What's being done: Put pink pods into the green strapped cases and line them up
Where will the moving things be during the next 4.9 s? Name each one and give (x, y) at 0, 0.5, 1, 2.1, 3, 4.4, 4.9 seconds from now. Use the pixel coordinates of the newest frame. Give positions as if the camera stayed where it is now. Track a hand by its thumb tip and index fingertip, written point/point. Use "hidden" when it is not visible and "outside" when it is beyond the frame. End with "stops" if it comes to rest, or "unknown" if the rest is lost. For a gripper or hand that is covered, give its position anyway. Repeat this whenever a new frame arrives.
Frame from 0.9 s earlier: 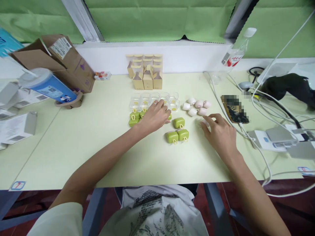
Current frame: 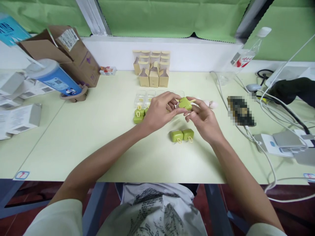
green strapped case: (185, 104) (187, 106) (182, 113) (174, 122) (170, 122) (166, 119) (166, 121)
pink pod: hidden (193, 111) (190, 115) (199, 120) hidden hidden hidden
left hand: (193, 113)/(183, 106) (191, 112)/(194, 111) (187, 112)/(190, 110) (173, 124)/(176, 117) (140, 118)/(138, 109) (145, 125)/(135, 103) (141, 120)/(134, 105)
right hand: (187, 113)/(185, 100) (188, 115)/(188, 99) (186, 117)/(183, 106) (192, 119)/(191, 115) (173, 117)/(170, 115) (170, 123)/(167, 113) (172, 128)/(172, 121)

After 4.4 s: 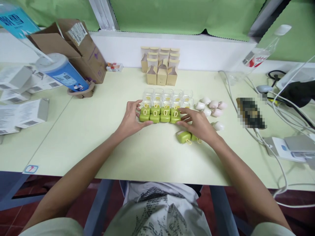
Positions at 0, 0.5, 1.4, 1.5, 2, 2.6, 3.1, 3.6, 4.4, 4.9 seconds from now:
green strapped case: (184, 137) (184, 137) (182, 77) (179, 90) (178, 92) (178, 97) (184, 102) (186, 106) (187, 112) (186, 112)
pink pod: hidden hidden (190, 82) (186, 88) (186, 92) (186, 95) (219, 86) (217, 119) hidden hidden
left hand: (152, 123)/(143, 101) (150, 118)/(143, 103) (197, 80)/(178, 71) (187, 81)/(175, 81) (188, 87)/(186, 86) (188, 86)/(182, 82) (188, 109)/(195, 90) (191, 119)/(191, 116) (143, 117)/(136, 99) (147, 122)/(141, 103)
right hand: (178, 123)/(176, 112) (181, 127)/(181, 120) (199, 89)/(190, 66) (184, 102)/(182, 79) (178, 97)/(177, 84) (182, 96)/(176, 89) (218, 86)/(215, 81) (214, 119)/(212, 114) (199, 115)/(196, 111) (193, 115)/(190, 112)

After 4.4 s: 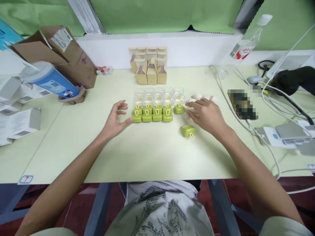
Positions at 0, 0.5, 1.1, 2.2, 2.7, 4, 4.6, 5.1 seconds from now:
green strapped case: (188, 130) (188, 130) (188, 130) (184, 131) (170, 110) (179, 127) (189, 120) (188, 120)
pink pod: hidden hidden hidden (181, 138) (173, 113) (204, 126) hidden hidden
left hand: (135, 117)/(127, 101) (141, 122)/(133, 104) (136, 116)/(130, 103) (167, 136)/(180, 130) (175, 108)/(178, 104) (182, 134)/(187, 122) (134, 116)/(138, 114) (127, 114)/(129, 112)
right hand: (190, 111)/(188, 107) (185, 111)/(183, 109) (183, 96)/(181, 94) (178, 126)/(173, 125) (170, 118)/(171, 104) (203, 128)/(199, 120) (192, 122)/(184, 113) (184, 122)/(182, 119)

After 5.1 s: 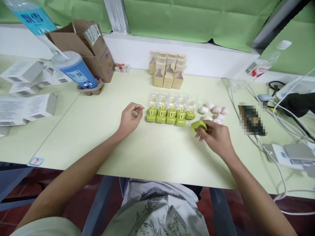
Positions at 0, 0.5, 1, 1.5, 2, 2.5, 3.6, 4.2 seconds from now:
green strapped case: (198, 126) (190, 124) (190, 125) (192, 125) (192, 126) (190, 122) stops
left hand: (142, 111)/(144, 110) (146, 114)/(147, 113) (151, 117)/(149, 115) (153, 119)/(150, 114) (153, 120)/(150, 114) (153, 120)/(150, 113) (150, 116)/(149, 109) (149, 115)/(149, 109)
right hand: (198, 127)/(195, 124) (195, 127)/(191, 119) (198, 128)/(190, 121) (204, 128)/(194, 122) (201, 133)/(193, 126) (196, 130)/(189, 121) (204, 108)/(203, 104) (214, 111)/(213, 109)

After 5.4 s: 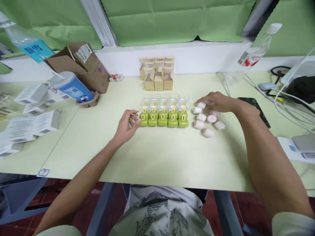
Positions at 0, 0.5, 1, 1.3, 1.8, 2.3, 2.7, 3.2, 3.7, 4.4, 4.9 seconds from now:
pale pink pod: (201, 106) (201, 103) (195, 100) stops
pale pink pod: (201, 117) (201, 117) (201, 117) (201, 117) (201, 117) (201, 117) (201, 117) (201, 117) (201, 117) (201, 115) (212, 107)
pink pod: (215, 113) (215, 113) (215, 113) (215, 113) (215, 113) (215, 113) (213, 109) (207, 106) (202, 104) (204, 105) (205, 106)
right hand: (203, 108)/(197, 103) (202, 107)/(201, 101) (199, 105)/(197, 97) (204, 104)/(202, 98) (210, 101)/(207, 98) (213, 105)/(212, 101) (209, 112)/(207, 109) (193, 110)/(198, 107) (197, 109)/(196, 106) (200, 117)/(196, 115) (208, 108)/(211, 104)

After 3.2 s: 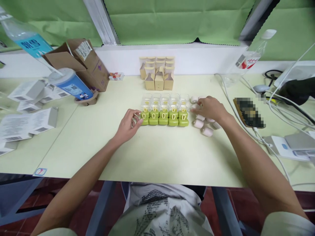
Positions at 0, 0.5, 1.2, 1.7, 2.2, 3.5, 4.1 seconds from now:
pink pod: (210, 120) (210, 120) (210, 120) (210, 120) (210, 118) hidden (207, 114)
pale pink pod: (200, 117) (200, 117) (200, 115) (210, 107) stops
left hand: (142, 120)/(141, 113) (142, 120)/(141, 114) (142, 120)/(141, 114) (142, 120)/(142, 114) (142, 120)/(142, 114) (141, 120)/(141, 114) (136, 118)/(138, 117)
right hand: (192, 110)/(198, 107) (197, 109)/(195, 106) (200, 116)/(196, 114) (207, 108)/(210, 104) (209, 123)/(209, 117) (199, 122)/(195, 124) (221, 123)/(215, 117)

